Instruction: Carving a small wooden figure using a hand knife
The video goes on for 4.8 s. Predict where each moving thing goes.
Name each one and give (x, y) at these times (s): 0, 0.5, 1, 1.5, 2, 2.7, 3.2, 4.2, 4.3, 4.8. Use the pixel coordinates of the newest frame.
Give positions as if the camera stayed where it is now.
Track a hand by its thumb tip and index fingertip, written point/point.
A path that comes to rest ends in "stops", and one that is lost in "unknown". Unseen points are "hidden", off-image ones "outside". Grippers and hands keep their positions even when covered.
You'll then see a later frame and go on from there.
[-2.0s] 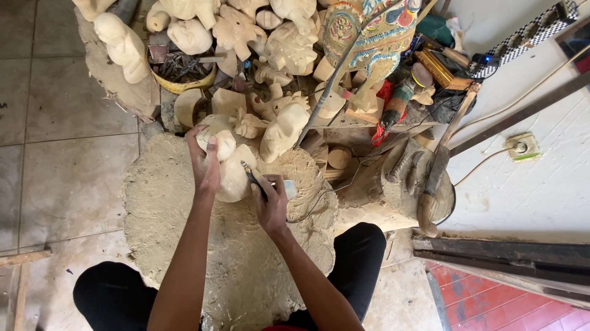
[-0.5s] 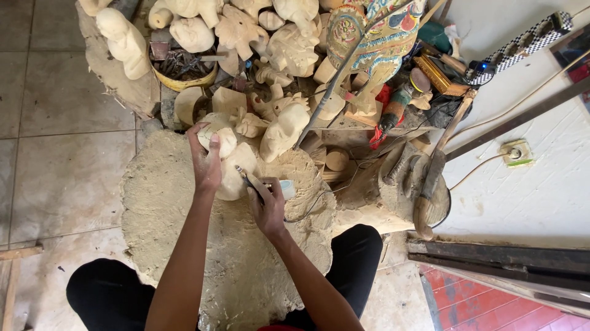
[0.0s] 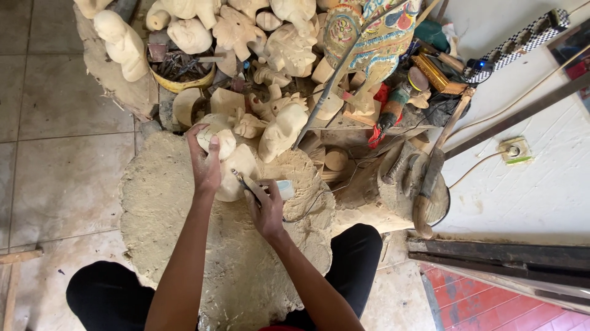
small dark-handled carving knife: (247, 188) (249, 186) (252, 184) (249, 185) (249, 186) (248, 187) (249, 186) (254, 183) stops
right hand: (246, 190)/(246, 176) (249, 188)/(248, 174) (250, 185)/(250, 171) (250, 187)/(249, 174) (249, 188)/(249, 174) (248, 189)/(248, 175) (249, 188)/(249, 174) (253, 185)/(255, 171) stops

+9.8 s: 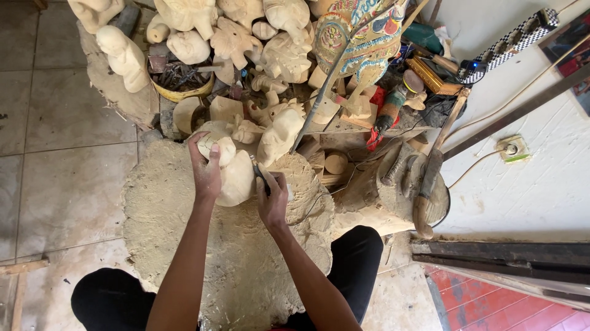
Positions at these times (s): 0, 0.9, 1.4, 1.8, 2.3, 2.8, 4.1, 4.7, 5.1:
small dark-handled carving knife: (260, 176) (254, 181) (256, 179) (254, 182) (254, 181) (257, 180) (246, 190) (245, 191) (243, 196)
right hand: (260, 178)/(260, 166) (254, 183)/(255, 175) (256, 180)/(257, 170) (254, 184)/(255, 172) (255, 184)/(255, 172) (257, 182)/(258, 172) (248, 194)/(246, 180) (247, 195)/(245, 183) (242, 200)/(240, 188)

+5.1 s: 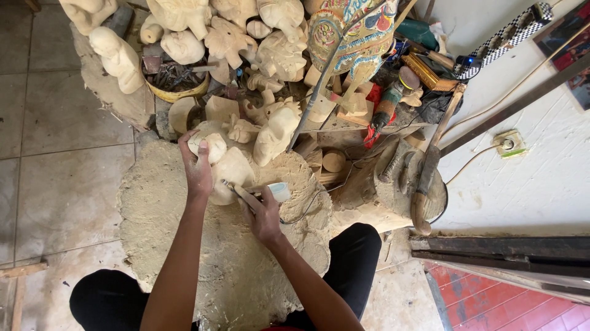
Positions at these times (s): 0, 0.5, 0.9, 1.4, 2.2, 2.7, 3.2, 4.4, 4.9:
small dark-handled carving knife: (240, 195) (250, 185) (245, 184) (247, 188) (242, 183) (240, 184) (241, 183) (243, 186) (244, 190)
left hand: (203, 142)/(196, 132) (200, 146)/(190, 134) (209, 152)/(194, 136) stops
right hand: (239, 199)/(237, 187) (250, 187)/(250, 178) (244, 185)/(245, 180) (248, 189)/(245, 180) (243, 184)/(240, 176) (241, 185)/(238, 182) (241, 185)/(238, 181) (243, 187)/(240, 181) (245, 191)/(243, 187)

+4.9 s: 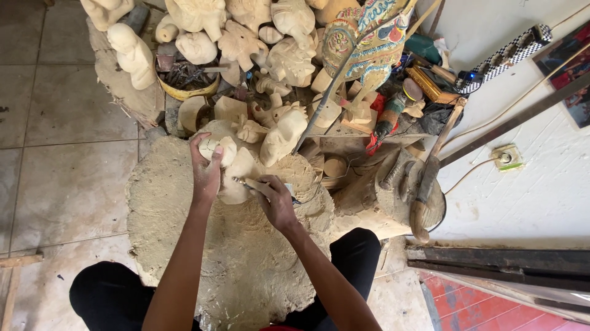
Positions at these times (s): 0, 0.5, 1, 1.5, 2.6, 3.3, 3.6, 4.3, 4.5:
small dark-handled carving knife: (252, 188) (249, 189) (249, 179) (257, 161) (245, 190) (252, 182) (254, 180) (256, 179) (259, 177)
right hand: (253, 188)/(250, 184) (250, 189)/(248, 188) (250, 178)/(249, 176) (260, 163)/(256, 157) (245, 192)/(244, 189) (252, 183)/(251, 175) (256, 181)/(255, 174) stops

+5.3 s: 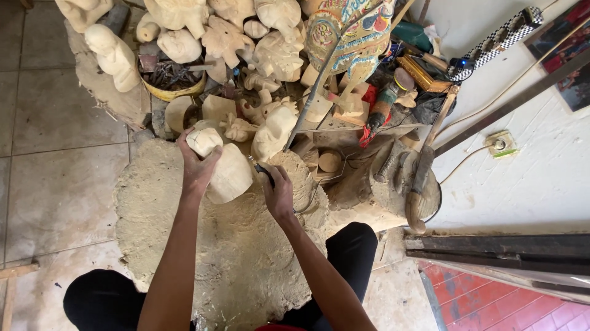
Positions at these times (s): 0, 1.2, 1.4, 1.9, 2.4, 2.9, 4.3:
small dark-handled carving knife: (261, 171) (255, 177) (253, 178) (252, 181) (253, 181) (250, 186) (242, 191)
right hand: (260, 172)/(260, 166) (254, 177)/(255, 174) (254, 179)/(255, 177) (252, 183)/(254, 179) (253, 183)/(254, 179) (250, 188)/(250, 180) (246, 192)/(243, 192)

